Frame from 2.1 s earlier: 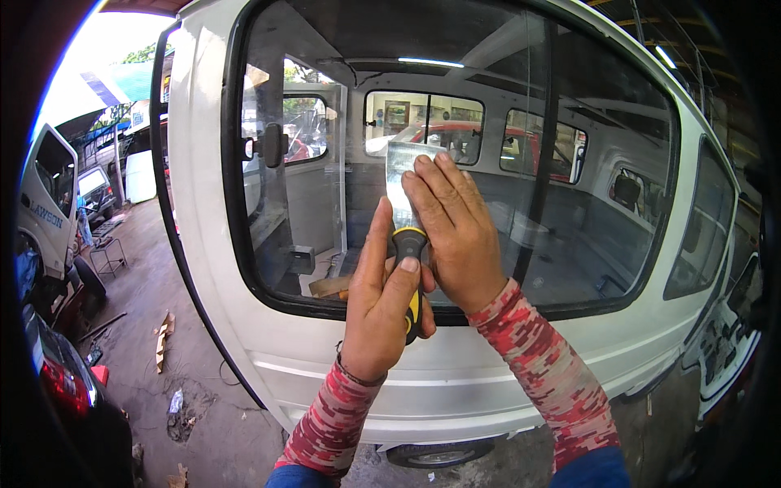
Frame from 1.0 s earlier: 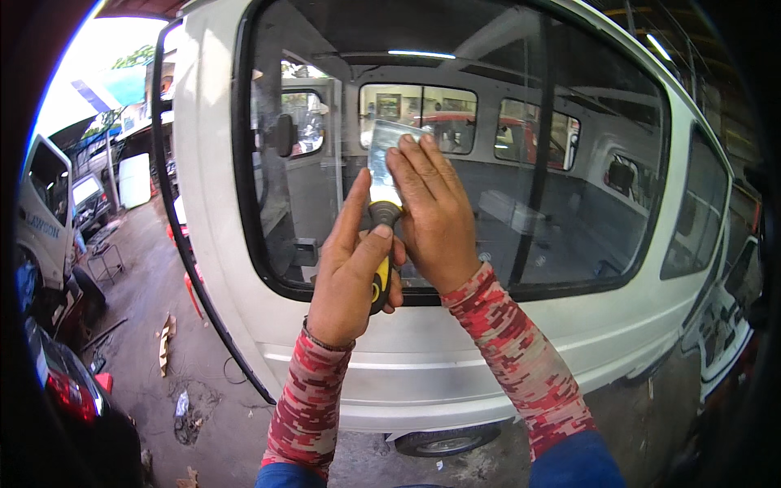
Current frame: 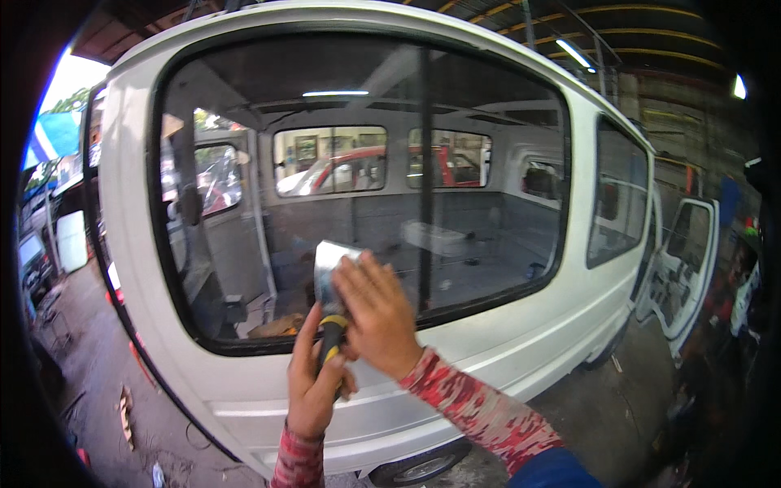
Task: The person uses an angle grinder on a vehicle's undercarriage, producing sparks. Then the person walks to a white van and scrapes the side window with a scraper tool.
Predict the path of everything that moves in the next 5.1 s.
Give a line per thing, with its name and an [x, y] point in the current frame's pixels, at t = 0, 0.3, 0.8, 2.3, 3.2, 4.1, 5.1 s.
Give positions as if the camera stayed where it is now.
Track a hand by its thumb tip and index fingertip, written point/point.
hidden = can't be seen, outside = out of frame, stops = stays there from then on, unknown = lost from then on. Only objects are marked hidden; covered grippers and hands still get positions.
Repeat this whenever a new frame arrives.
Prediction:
metal scraper with black and yellow handle: [332, 312] [329, 250] [339, 289] [451, 190] [607, 298] [541, 369] [324, 471]
left hand: [340, 354]/[317, 306] [324, 304]/[305, 262] [347, 321]/[322, 280] [485, 205]/[450, 172] [619, 319]/[583, 298] [560, 413]/[515, 384] outside/[303, 478]
right hand: [351, 309]/[337, 273] [348, 246]/[341, 211] [352, 280]/[344, 242] [447, 167]/[443, 144] [605, 260]/[604, 251] [577, 270]/[574, 255] [266, 148]/[294, 81]

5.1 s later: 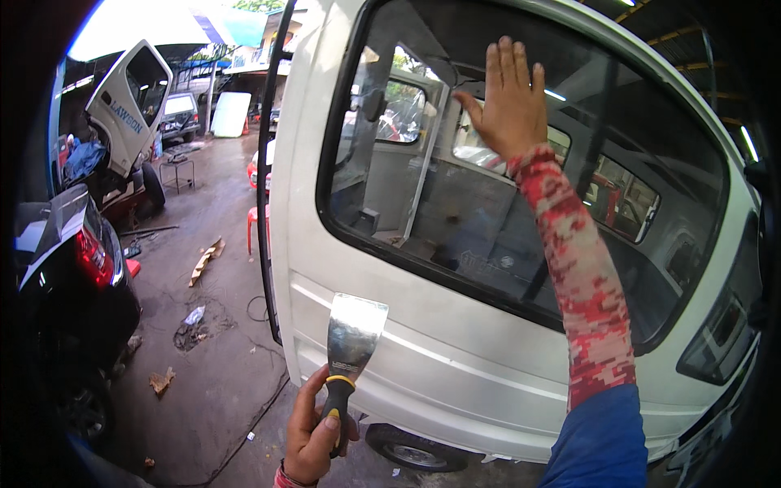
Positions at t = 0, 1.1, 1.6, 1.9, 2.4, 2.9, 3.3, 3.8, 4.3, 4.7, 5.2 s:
metal scraper with black and yellow handle: [344, 371] [154, 296] [167, 218] [188, 211] [244, 178] [280, 164] [315, 161] [357, 165] [391, 168] [414, 173] [439, 179]
left hand: [337, 416]/[322, 366] [139, 295]/[155, 300] [165, 219]/[171, 224] [189, 210]/[192, 216] [243, 178]/[244, 182] [277, 161]/[281, 169] [312, 160]/[317, 162] [353, 164]/[360, 166] [389, 167]/[392, 171] [411, 171]/[417, 175] [436, 177]/[443, 182]
right hand: [457, 90]/[495, 46] [237, 290]/[242, 289] [192, 234]/[195, 232] [229, 233]/[234, 233] [258, 222]/[264, 225] [291, 194]/[296, 197] [316, 194]/[321, 199] [356, 199]/[361, 203] [433, 131]/[433, 124] [448, 137]/[446, 125] [444, 133]/[438, 122]

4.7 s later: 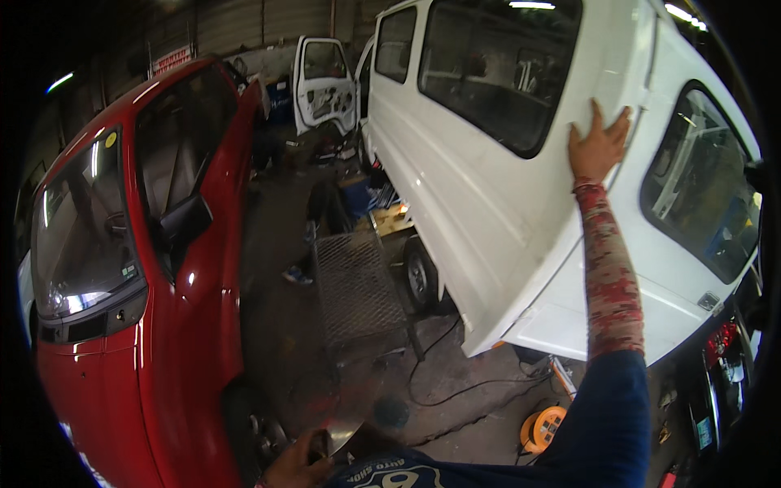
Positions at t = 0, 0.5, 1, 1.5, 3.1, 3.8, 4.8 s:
metal scraper with black and yellow handle: [332, 444] [275, 348] [317, 247] [431, 111] [478, 22] [489, 20] [479, 18]
left hand: [331, 461]/[325, 431] [276, 357]/[280, 331] [310, 254]/[325, 236] [418, 112]/[427, 114] [460, 24]/[484, 30] [464, 22]/[489, 28] [459, 13]/[485, 27]
right hand: [576, 123]/[596, 97] [592, 122]/[620, 107] [598, 135]/[651, 143] [548, 102]/[552, 68] [474, 20]/[501, 14] [479, 18]/[509, 14] [472, 19]/[507, 17]

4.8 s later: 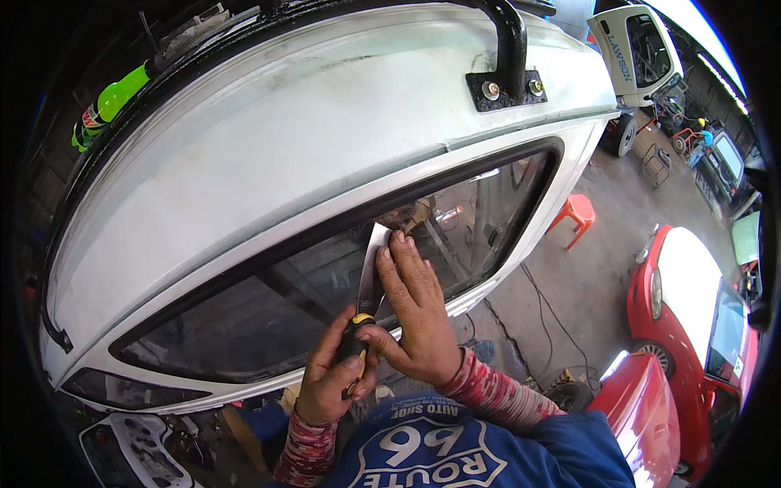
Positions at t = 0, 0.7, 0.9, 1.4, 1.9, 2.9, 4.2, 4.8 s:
metal scraper with black and yellow handle: [365, 311] [369, 303] [386, 290] [386, 290] [378, 308] [407, 287] [403, 289] [416, 286]
left hand: [361, 359]/[360, 298] [361, 343]/[365, 299] [362, 338]/[368, 296] [374, 330]/[377, 286] [379, 342]/[384, 307] [410, 322]/[404, 286] [412, 316]/[382, 279] [425, 312]/[399, 274]
right hand: [363, 328]/[389, 246] [368, 323]/[393, 240] [375, 315]/[405, 232] unknown

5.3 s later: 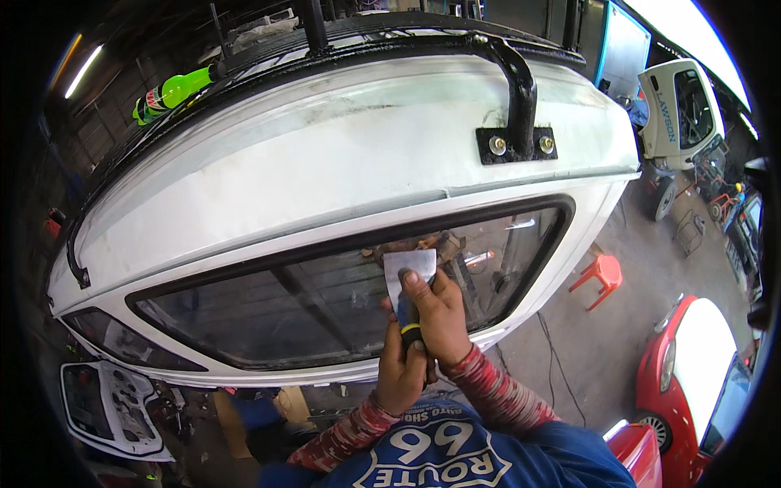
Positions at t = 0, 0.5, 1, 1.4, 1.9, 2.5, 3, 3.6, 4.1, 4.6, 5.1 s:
metal scraper with black and yellow handle: [410, 317] [417, 305] [420, 322] [385, 345] [422, 354] [444, 302] [418, 303] [345, 347] [327, 339] [311, 311] [299, 333]
left hand: [418, 336]/[401, 298] [424, 333]/[413, 296] [425, 339]/[427, 322] [394, 357]/[396, 337] [429, 361]/[435, 357] [444, 317]/[431, 287] [422, 315]/[424, 293] [355, 359]/[363, 352] [329, 341]/[339, 343] [314, 332]/[326, 336] [305, 351]/[315, 348]
right hand: [410, 264]/[398, 266] [411, 258]/[400, 257] [430, 278]/[422, 276] [410, 260]/[454, 222] [443, 341]/[435, 350] [453, 270]/[435, 273] [419, 263]/[410, 269] [351, 334]/[356, 343] [326, 315]/[333, 330] [310, 305]/[324, 326] [307, 326]/[306, 325]

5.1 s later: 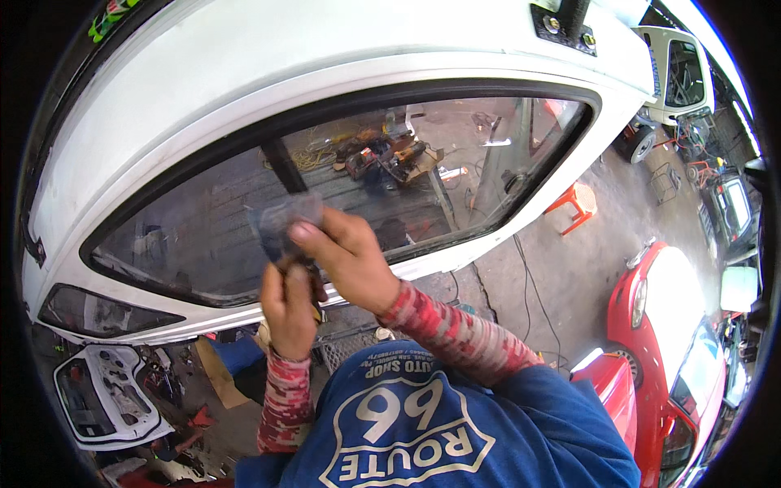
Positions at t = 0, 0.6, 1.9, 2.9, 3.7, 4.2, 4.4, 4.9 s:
metal scraper with black and yellow handle: [290, 244] [428, 238] [432, 234] [432, 226] [435, 227] [427, 236] [437, 224] [434, 232]
left hand: [300, 266]/[310, 261] [434, 248]/[428, 249] [439, 240]/[436, 243] [438, 237]/[433, 241] [437, 243]/[428, 234] [438, 244]/[432, 245] [444, 239]/[440, 244] [443, 240]/[440, 246]
right hand: [302, 231]/[299, 233] [439, 221]/[428, 229] [441, 215]/[440, 232] [441, 211]/[435, 224] [442, 213]/[433, 223] [437, 217]/[433, 230] [444, 212]/[441, 223] [446, 211]/[443, 222]

